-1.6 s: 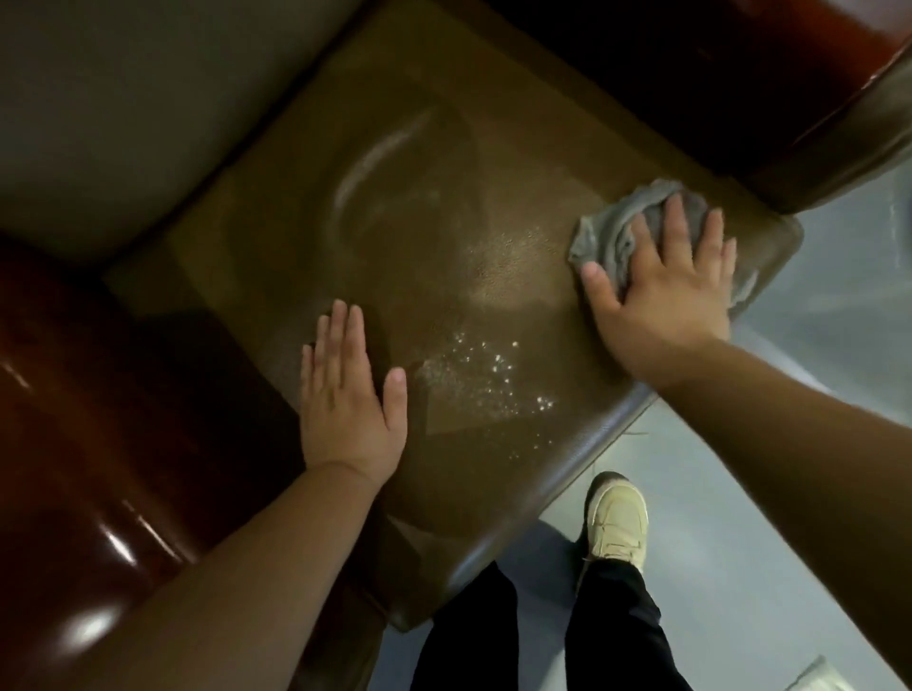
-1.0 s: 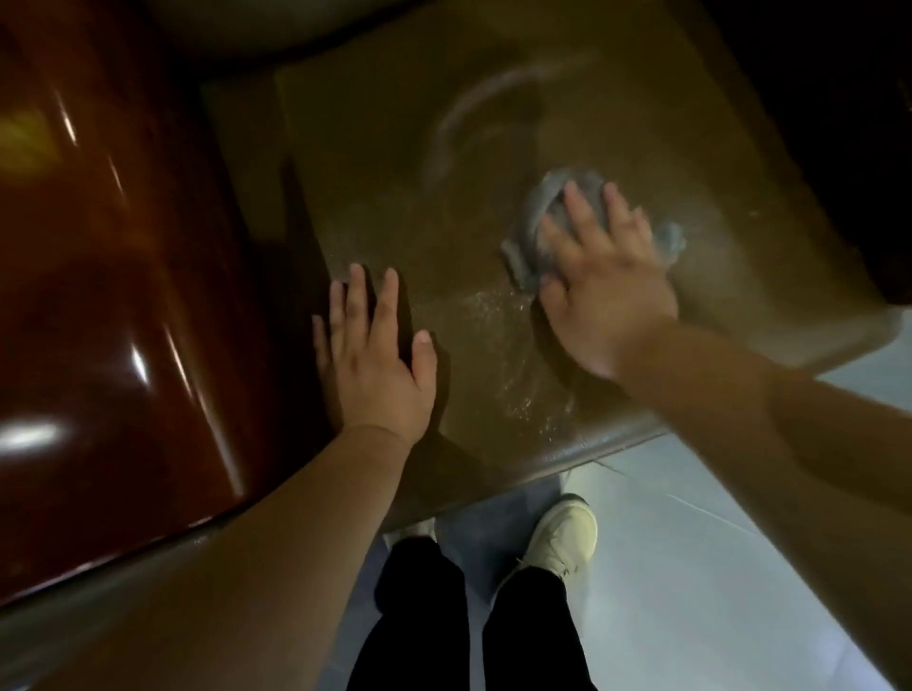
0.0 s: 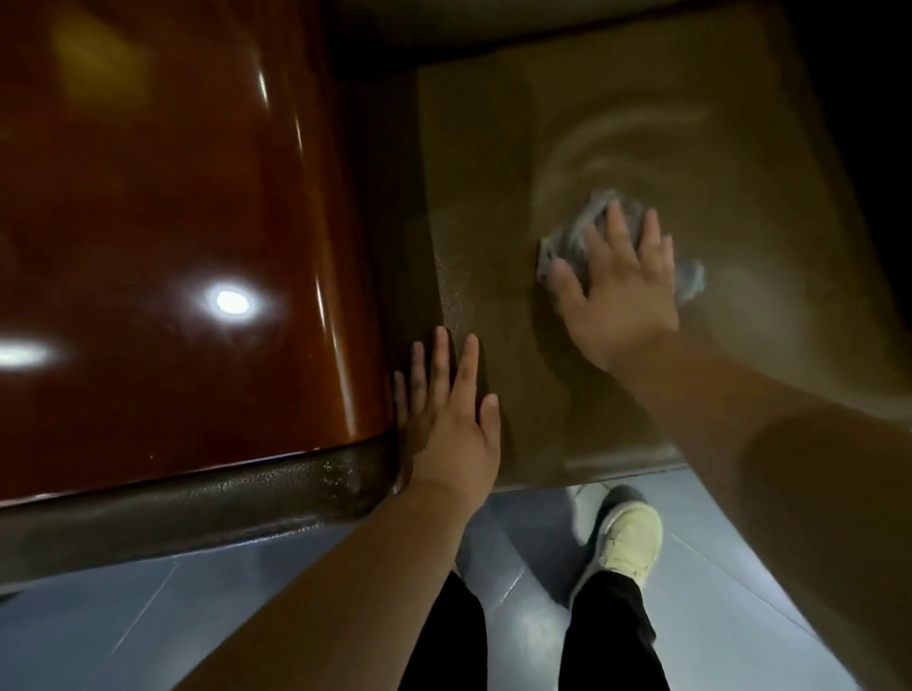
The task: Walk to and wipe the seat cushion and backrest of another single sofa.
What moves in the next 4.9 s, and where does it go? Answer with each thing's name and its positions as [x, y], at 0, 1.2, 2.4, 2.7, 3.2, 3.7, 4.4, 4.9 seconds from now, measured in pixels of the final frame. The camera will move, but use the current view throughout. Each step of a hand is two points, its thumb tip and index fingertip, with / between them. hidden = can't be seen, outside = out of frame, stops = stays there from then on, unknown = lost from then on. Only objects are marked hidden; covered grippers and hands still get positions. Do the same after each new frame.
gray cleaning cloth: [604, 242] [464, 294] [799, 361] [608, 437] [813, 382] hidden hidden hidden
left hand: [488, 393]/[464, 333] [466, 525]/[427, 466] [552, 426]/[499, 358] [537, 448]/[504, 374] [628, 447]/[593, 370] unknown
right hand: [557, 259]/[580, 226] [391, 362]/[373, 323] [789, 384]/[814, 345] [616, 507]/[583, 447] [857, 385]/[823, 368] unknown

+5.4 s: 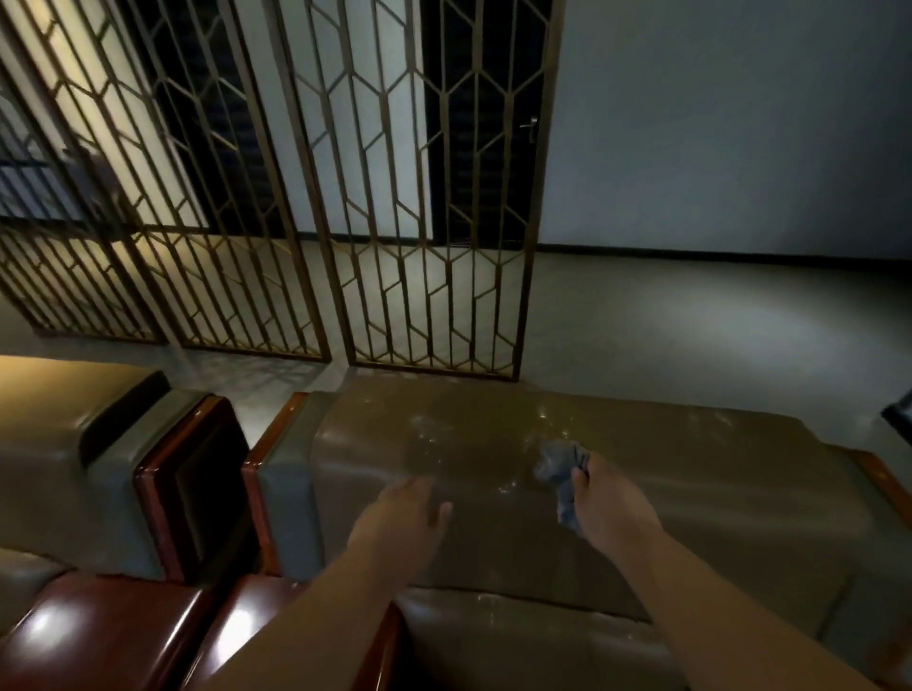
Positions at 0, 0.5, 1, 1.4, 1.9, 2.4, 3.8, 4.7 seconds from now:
gray cleaning cloth: [563, 473] [626, 442] [551, 402] [579, 404] [605, 422] [731, 432] [810, 458] [700, 459]
left hand: [449, 498]/[436, 474] [535, 423]/[527, 402] [529, 425]/[517, 398] [528, 427]/[516, 399] [533, 426]/[518, 400] [669, 441]/[647, 412] [657, 440]/[640, 411] [591, 437]/[588, 429]
right hand: [578, 464]/[581, 475] [612, 448]/[627, 430] [536, 412]/[541, 393] [563, 408]/[570, 394] [596, 430]/[607, 418] [720, 437]/[735, 423] [805, 461]/[825, 457] [699, 464]/[709, 459]

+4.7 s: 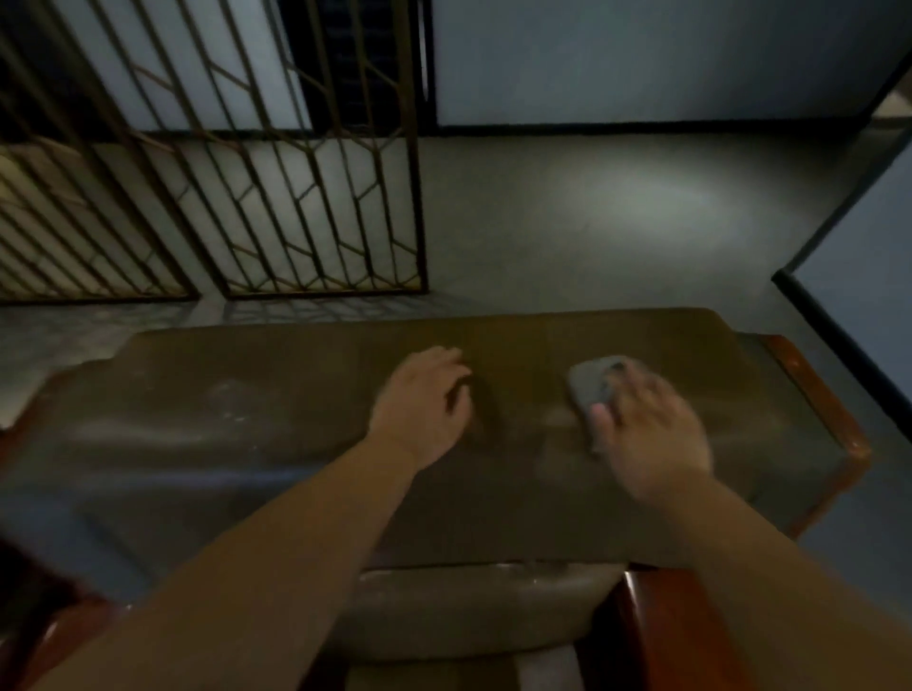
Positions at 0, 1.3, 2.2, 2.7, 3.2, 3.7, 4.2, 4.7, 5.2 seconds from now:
gray cleaning cloth: [603, 386] [295, 379] [287, 354] [281, 362] [204, 365] [166, 356] [176, 330] [185, 338] [189, 370]
left hand: [462, 383]/[462, 368] [268, 414]/[258, 369] [273, 413]/[261, 369] [125, 387]/[116, 352] [52, 437]/[82, 407] stops
right hand: [600, 397]/[614, 380] [283, 405]/[313, 362] [274, 383]/[292, 343] [272, 389]/[290, 345] [178, 391]/[219, 352] [140, 383]/[186, 345] [137, 337]/[193, 327] [163, 350]/[204, 321] [149, 398]/[211, 374]

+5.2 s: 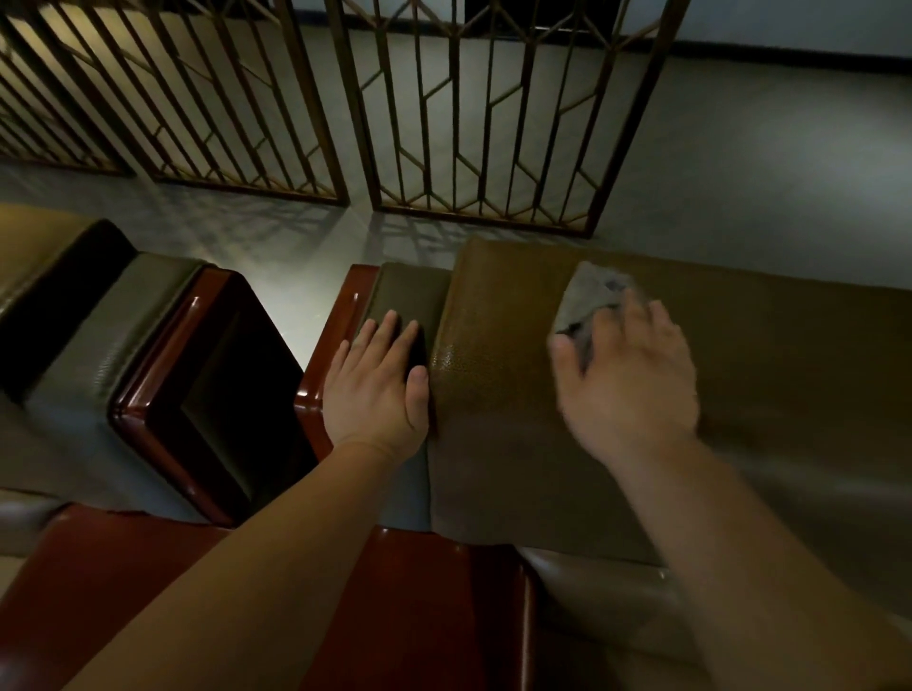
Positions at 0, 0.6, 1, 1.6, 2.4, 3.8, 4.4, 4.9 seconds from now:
gray cleaning cloth: [596, 303] [682, 388] [755, 428] outside outside outside outside outside
left hand: [417, 359]/[410, 322] [418, 358]/[409, 321] [445, 336]/[414, 313] outside outside outside outside outside
right hand: [560, 332]/[597, 311] [673, 426]/[727, 384] [771, 484]/[817, 416] outside outside outside outside outside

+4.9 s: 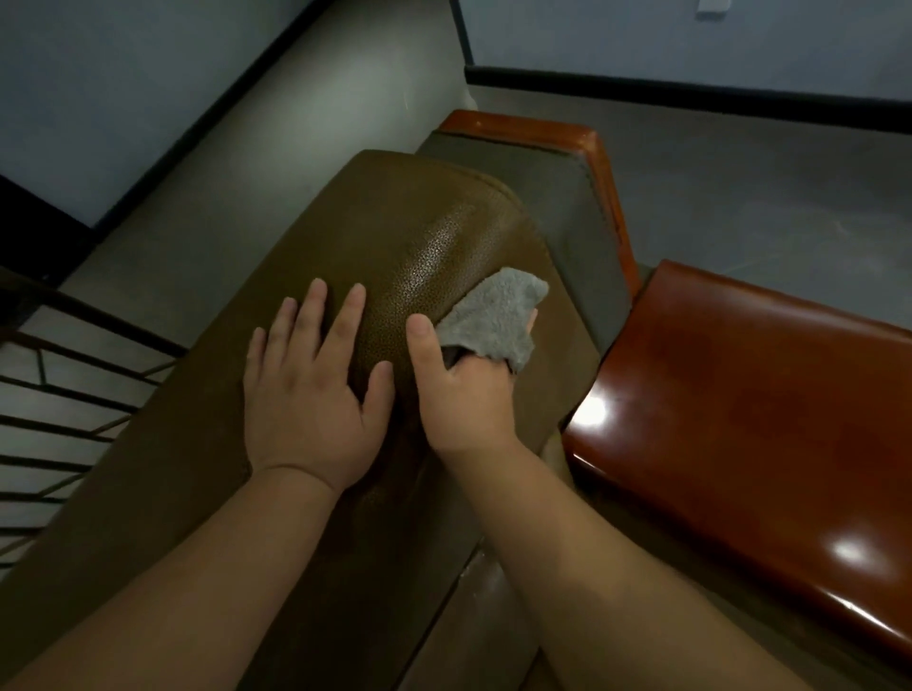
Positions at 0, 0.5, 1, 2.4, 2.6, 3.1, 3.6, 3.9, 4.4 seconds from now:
gray cleaning cloth: [493, 321] [489, 291] [544, 325] [486, 411] [508, 307] [485, 336] [427, 426] [441, 469] [458, 475]
left hand: [381, 357]/[351, 287] [379, 358]/[351, 286] [378, 357]/[348, 285] [378, 358]/[347, 285] [379, 358]/[348, 284] [383, 359]/[351, 285] [375, 354]/[351, 283] [262, 544]/[254, 454] [250, 586]/[231, 489]
right hand: [416, 319]/[490, 286] [458, 292]/[519, 269] [501, 301]/[537, 311] [440, 412]/[486, 391] [470, 308]/[543, 289] [430, 344]/[515, 313] [374, 450]/[454, 398] [387, 463]/[467, 427] [411, 485]/[471, 442]

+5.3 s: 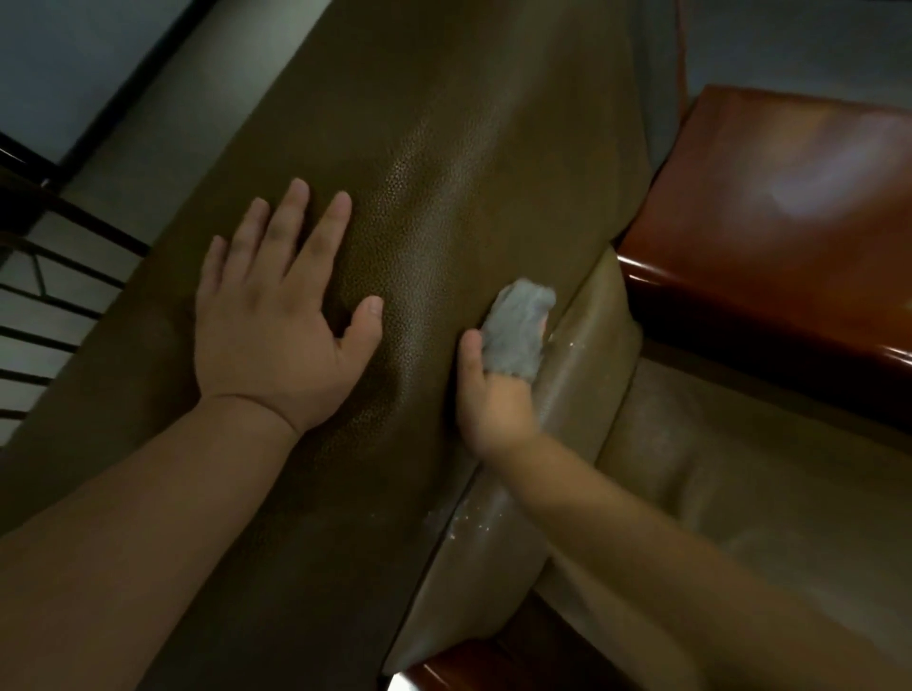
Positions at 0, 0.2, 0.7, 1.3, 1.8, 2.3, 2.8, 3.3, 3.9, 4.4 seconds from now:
gray cleaning cloth: [516, 329] [549, 299] [404, 294] [342, 476] [328, 567] [415, 549] [436, 537] [399, 600] [330, 623] outside
left hand: [369, 291]/[332, 191] [370, 292]/[333, 192] [350, 280]/[330, 196] [229, 475]/[215, 387] [250, 487]/[223, 386] [269, 496]/[219, 385] [277, 503]/[216, 386] [276, 501]/[216, 386] [181, 624]/[94, 526] outside/[34, 615]
right hand: [469, 330]/[520, 296] [508, 279]/[535, 282] [372, 323]/[439, 259] [279, 525]/[356, 434] [256, 627]/[299, 543] [349, 567]/[377, 534] [385, 559]/[397, 548] [348, 623]/[368, 590] [248, 652]/[322, 591] outside/[302, 649]

